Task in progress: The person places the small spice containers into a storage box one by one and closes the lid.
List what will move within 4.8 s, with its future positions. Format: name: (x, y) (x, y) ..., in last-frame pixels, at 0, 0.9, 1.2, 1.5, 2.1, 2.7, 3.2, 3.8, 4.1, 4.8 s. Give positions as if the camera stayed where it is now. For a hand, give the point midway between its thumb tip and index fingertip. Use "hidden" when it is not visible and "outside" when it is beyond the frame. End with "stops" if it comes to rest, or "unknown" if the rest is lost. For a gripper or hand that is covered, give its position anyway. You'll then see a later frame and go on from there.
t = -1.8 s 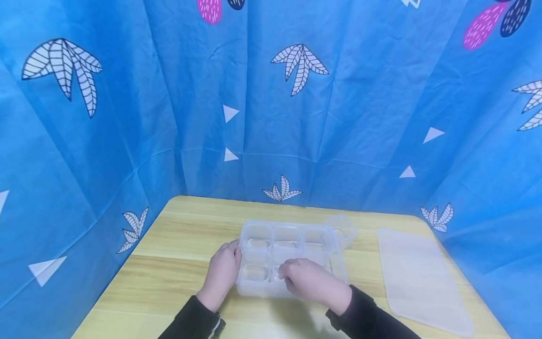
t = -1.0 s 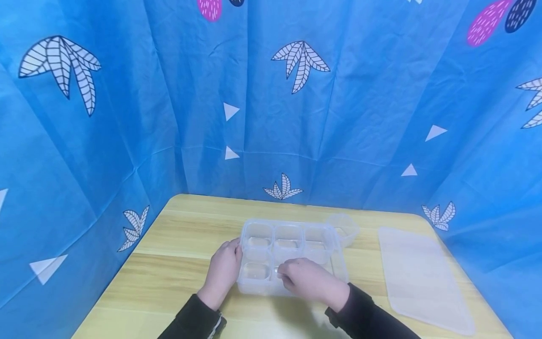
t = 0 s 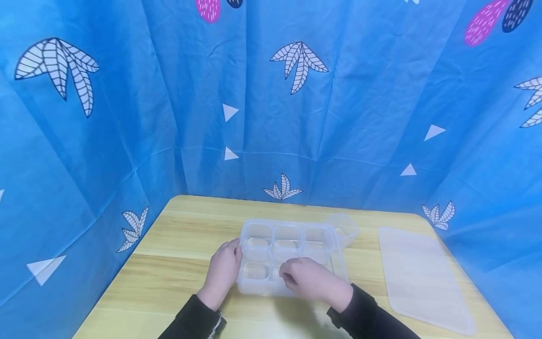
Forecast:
right hand: (281, 281) (289, 263) (297, 252) (307, 243) (325, 230) (337, 231) (340, 237) (338, 242) (338, 243) (344, 244)

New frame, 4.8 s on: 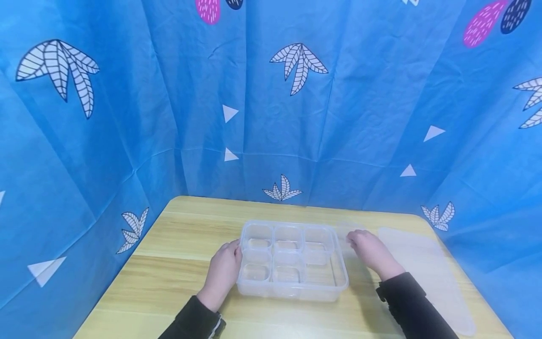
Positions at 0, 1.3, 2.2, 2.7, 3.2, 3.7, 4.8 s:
small clear spice container: (350, 235) (356, 230) (340, 245) (325, 253) (322, 261) (322, 266) (321, 269)
right hand: (344, 245) (348, 240) (327, 257) (316, 267) (312, 273) (311, 278) (311, 283)

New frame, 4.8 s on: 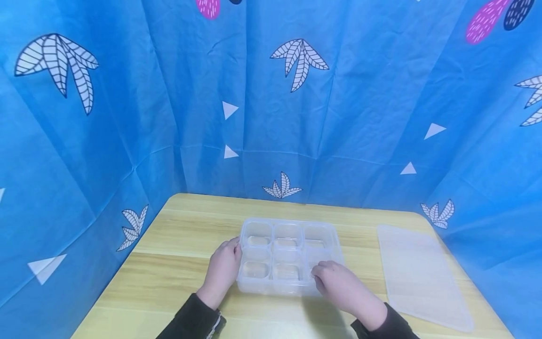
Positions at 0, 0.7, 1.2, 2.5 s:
right hand: (310, 280) (309, 284) (309, 279) (355, 251)

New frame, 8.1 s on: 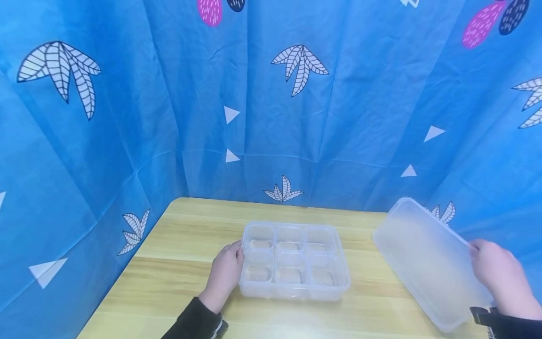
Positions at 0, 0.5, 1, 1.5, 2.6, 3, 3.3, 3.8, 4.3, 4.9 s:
translucent storage box lid: hidden (426, 249) (408, 234) (390, 221) (336, 210) (313, 206) (302, 209) (293, 225) (298, 238) (295, 246)

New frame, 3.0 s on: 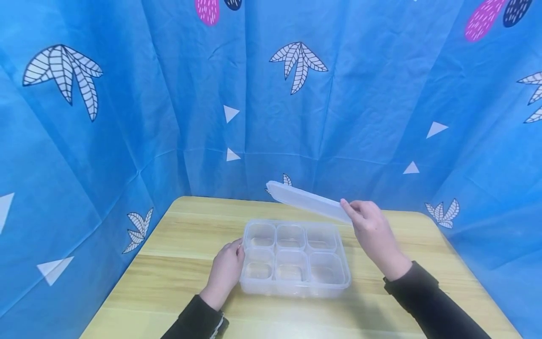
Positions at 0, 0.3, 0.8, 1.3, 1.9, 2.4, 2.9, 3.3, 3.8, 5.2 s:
translucent storage box lid: (313, 202) (301, 206) (292, 221) (297, 234) (295, 242) (295, 245) stops
right hand: (342, 208) (333, 214) (323, 232) (318, 254) (313, 270) (314, 275) (314, 277) (314, 281) (316, 278) (341, 243)

